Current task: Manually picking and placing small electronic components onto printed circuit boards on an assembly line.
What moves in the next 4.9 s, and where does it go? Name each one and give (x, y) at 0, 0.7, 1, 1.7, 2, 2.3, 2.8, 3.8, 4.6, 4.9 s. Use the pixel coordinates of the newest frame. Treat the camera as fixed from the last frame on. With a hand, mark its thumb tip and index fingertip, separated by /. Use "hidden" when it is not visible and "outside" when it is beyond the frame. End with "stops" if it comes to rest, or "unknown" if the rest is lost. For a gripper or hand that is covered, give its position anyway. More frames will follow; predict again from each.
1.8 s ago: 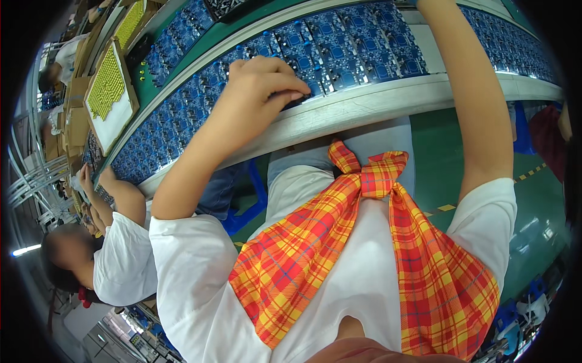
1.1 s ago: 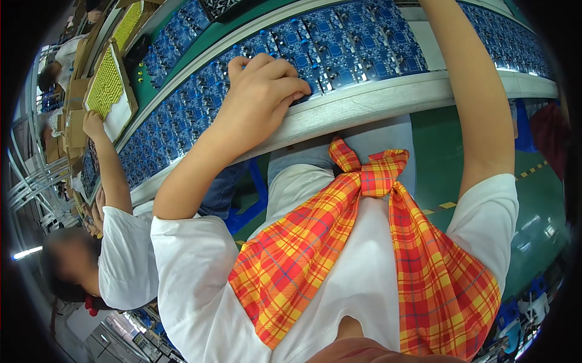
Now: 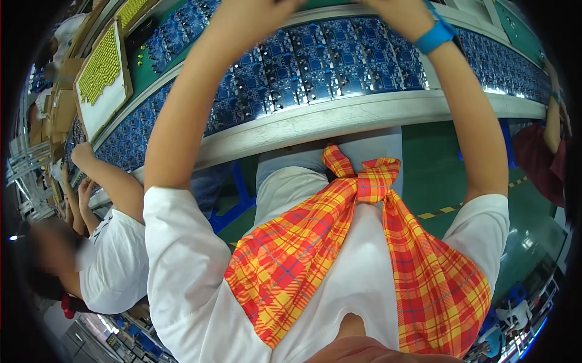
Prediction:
small black capacitor: hidden hidden (324, 25) (332, 38) (334, 39) hidden hidden hidden hidden hidden
left hand: (308, 4)/outside outside (312, 26)/(318, 21) (327, 36)/(338, 35) (327, 38)/(338, 39) outside outside (329, 55)/(334, 50) (335, 62)/(338, 60) (327, 58)/(339, 58)
right hand: outside (350, 17)/(348, 16) (348, 15)/(349, 14) outside outside outside (354, 38)/(353, 33) outside outside outside

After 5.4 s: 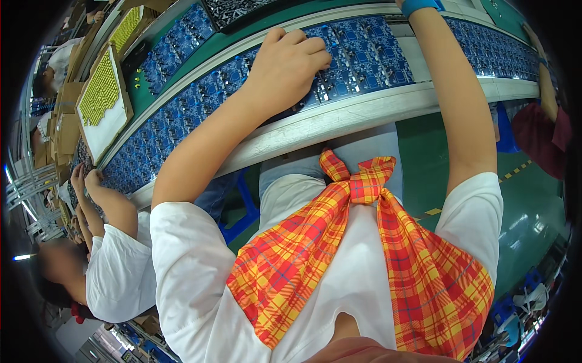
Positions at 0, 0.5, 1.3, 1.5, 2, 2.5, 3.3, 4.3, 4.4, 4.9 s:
small black capacitor: hidden hidden hidden hidden (307, 61) (332, 90) (332, 96) (337, 96) (335, 97) hidden
left hand: (310, 64)/(322, 63) (325, 70)/(326, 67) outside (281, 0)/outside (300, 63)/(306, 57) (322, 91)/(332, 85) (323, 95)/(333, 92) (329, 95)/(339, 94) (328, 95)/(337, 94) (325, 96)/(346, 90)
right hand: outside outside (355, 65)/(347, 62) (357, 66)/(347, 63) (351, 32)/(341, 23) outside outside outside stops

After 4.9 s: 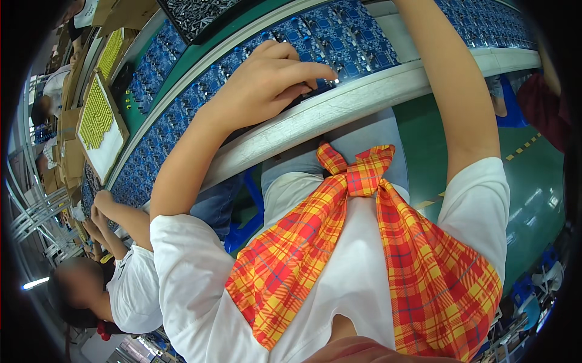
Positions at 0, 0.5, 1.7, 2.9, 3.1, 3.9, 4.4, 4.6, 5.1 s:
small black capacitor: hidden hidden (292, 14) (318, 24) (319, 25) hidden hidden hidden hidden
small black capacitor: hidden hidden hidden hidden hidden hidden hidden outside (315, 39)
small blue component: hidden hidden hidden hidden hidden (330, 7) (337, 23) (338, 24) hidden
left hand: (306, 91)/(327, 81) (314, 92)/(332, 88) (283, 14)/(284, 5) (308, 27)/(324, 19) (311, 26)/(325, 20) outside outside (284, 3)/outside (312, 38)/(317, 30)
right hand: outside outside (329, 3)/outside outside outside (336, 1)/outside (344, 20)/(337, 17) (346, 21)/(339, 18) outside

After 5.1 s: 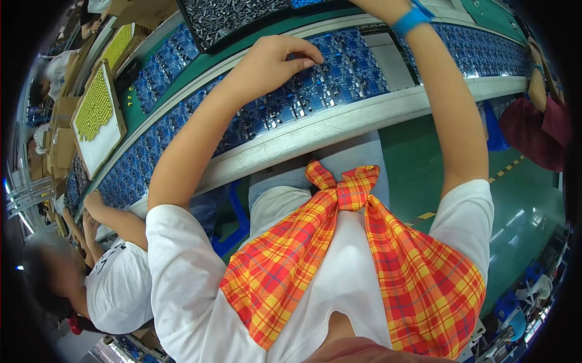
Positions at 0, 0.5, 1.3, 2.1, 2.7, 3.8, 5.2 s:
small black capacitor: (318, 64) (335, 70) (329, 75) hidden hidden hidden hidden
small blue component: hidden hidden hidden (341, 17) (351, 73) hidden hidden
left hand: (316, 63)/(321, 56) (326, 70)/(332, 68) (325, 72)/(326, 71) (327, 61)/(332, 58) (248, 3)/(246, 1) (331, 94)/(338, 91) (241, 2)/outside
right hand: outside outside outside (351, 20)/(344, 18) (359, 70)/(353, 66) outside outside

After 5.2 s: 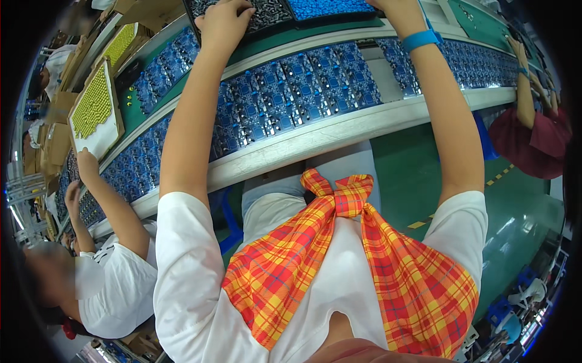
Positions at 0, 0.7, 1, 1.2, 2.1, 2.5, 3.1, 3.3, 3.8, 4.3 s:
small black capacitor: hidden hidden (322, 43) (332, 49) (344, 56) (344, 58) hidden hidden hidden hidden
small blue component: hidden hidden hidden hidden hidden hidden hidden (361, 31) (363, 59) (361, 60)
left hand: (247, 9)/(245, 5) (267, 14)/(270, 11) (316, 43)/(320, 38) (328, 51)/(330, 44) (339, 56)/(343, 52) (340, 56)/(343, 56) (298, 24)/(301, 21) (293, 21)/(294, 17) (291, 33)/(296, 30) (300, 29)/(304, 26)
right hand: outside (357, 38)/(355, 36) (357, 40)/(356, 38) (356, 42)/(356, 39) outside/(331, 1) outside outside/(352, 2) (366, 32)/(368, 33) (368, 58)/(365, 53) (366, 59)/(364, 55)

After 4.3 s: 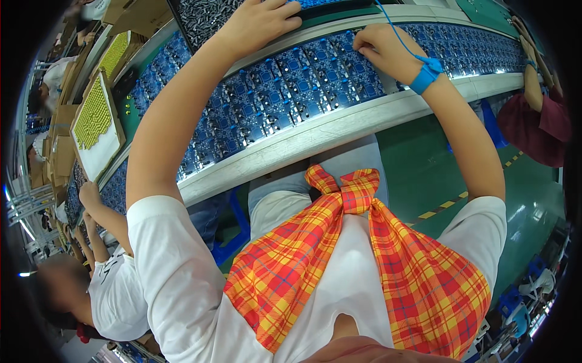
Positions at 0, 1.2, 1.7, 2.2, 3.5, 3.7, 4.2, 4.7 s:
left hand: (287, 23)/(291, 20) (274, 14)/(281, 7) (232, 4)/(229, 0) (334, 61)/(340, 55) (338, 67)/(340, 65) (339, 70)/(340, 66) (339, 68)/(339, 66) (347, 69)/(345, 63)
right hand: (361, 48)/(358, 44) (361, 33)/(360, 28) outside outside outside outside outside outside

